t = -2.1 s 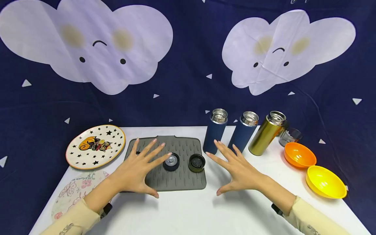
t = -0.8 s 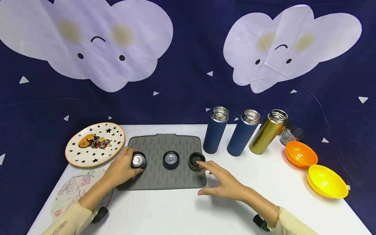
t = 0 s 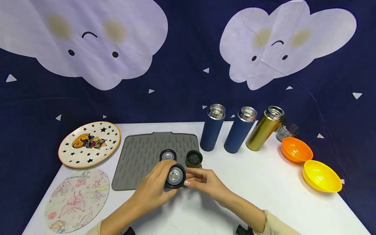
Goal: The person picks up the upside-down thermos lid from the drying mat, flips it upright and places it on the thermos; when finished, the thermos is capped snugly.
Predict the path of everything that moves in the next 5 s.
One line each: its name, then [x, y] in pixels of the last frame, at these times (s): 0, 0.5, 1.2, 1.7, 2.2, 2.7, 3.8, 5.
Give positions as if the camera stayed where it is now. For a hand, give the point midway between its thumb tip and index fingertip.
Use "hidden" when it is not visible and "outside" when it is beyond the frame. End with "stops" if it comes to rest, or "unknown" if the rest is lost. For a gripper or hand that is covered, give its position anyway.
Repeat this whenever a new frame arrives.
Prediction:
blue lid with steel top: [176, 176] [182, 181] [186, 180] [185, 183] [185, 181] [187, 146] [215, 127] [226, 134]
tall blue thermos: [212, 128] [212, 128] [212, 128] [212, 128] [212, 128] [212, 128] [219, 155] [218, 156]
left hand: [177, 176] [185, 181] [184, 174] [192, 183] [193, 180] [194, 146] [223, 128] [232, 133]
right hand: [185, 177] [188, 180] [191, 183] [194, 189] [197, 178] [215, 122] [217, 146] [217, 150]

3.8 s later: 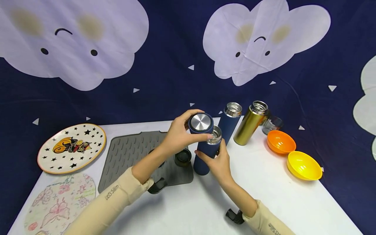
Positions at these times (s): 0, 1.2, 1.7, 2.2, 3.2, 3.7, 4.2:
blue lid with steel top: [201, 124] [213, 131] stops
left hand: [208, 125] [218, 130] [213, 128] [215, 131] [212, 129] [210, 128] [213, 129]

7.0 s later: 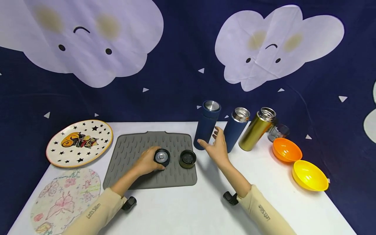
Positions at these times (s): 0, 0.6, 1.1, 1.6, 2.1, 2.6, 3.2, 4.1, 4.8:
blue lid with black printed top: [162, 157] [171, 166] [177, 174] [182, 175] [181, 179] [180, 184] [186, 172] [217, 127] [219, 127]
blue thermos: [236, 129] [236, 129] [236, 129] [236, 129] [236, 129] [236, 129] [236, 129] [234, 132] [221, 155]
left hand: [162, 157] [172, 166] [179, 176] [178, 172] [179, 176] [185, 187] [193, 176] [221, 130] [223, 129]
right hand: [208, 133] [189, 165] [183, 176] [187, 177] [188, 185] [186, 196] [212, 150] [231, 128] [217, 150]

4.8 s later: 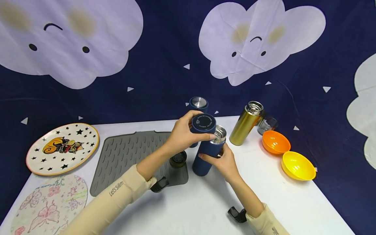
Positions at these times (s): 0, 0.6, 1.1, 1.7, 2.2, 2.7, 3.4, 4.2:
blue lid with black printed top: [203, 125] [213, 133] stops
left hand: [210, 126] [218, 135] [215, 130] [213, 127] [215, 132] [216, 130] [212, 129] [213, 129]

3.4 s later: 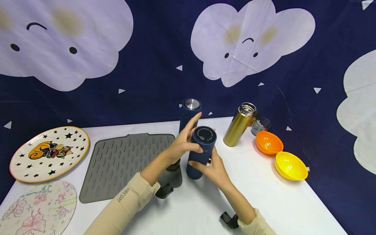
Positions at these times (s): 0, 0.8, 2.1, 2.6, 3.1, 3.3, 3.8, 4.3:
blue lid with black printed top: [204, 137] [207, 137] [204, 139] [214, 129] [220, 108] stops
gold lid with steel top: [173, 164] [173, 164] [173, 164] [173, 164] [168, 160] [169, 160] [169, 161] [169, 171]
blue thermos: [198, 159] [201, 159] [198, 161] [208, 148] [212, 128] [212, 128] [209, 126] [209, 126]
left hand: [205, 131] [206, 131] [208, 149] [189, 148] [170, 159] [174, 161] [175, 163] [179, 176]
right hand: [198, 151] [198, 151] [195, 158] [205, 144] [213, 123] [213, 124] [196, 157] [180, 178]

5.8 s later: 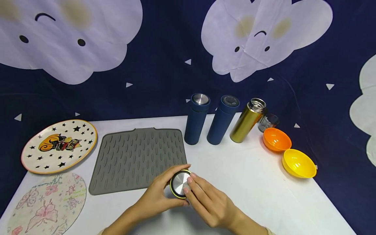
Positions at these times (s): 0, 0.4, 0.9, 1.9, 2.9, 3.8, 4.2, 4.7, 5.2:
gold lid with steel top: [182, 183] [183, 180] [184, 155] [211, 131] [222, 134] stops
gold thermos: [247, 121] [247, 121] [247, 121] [235, 144] [213, 157] stops
left hand: [190, 184] [190, 180] [192, 158] [218, 133] [228, 135] [225, 133] [223, 128] stops
right hand: [188, 194] [197, 179] [241, 138] [235, 143] [213, 154] stops

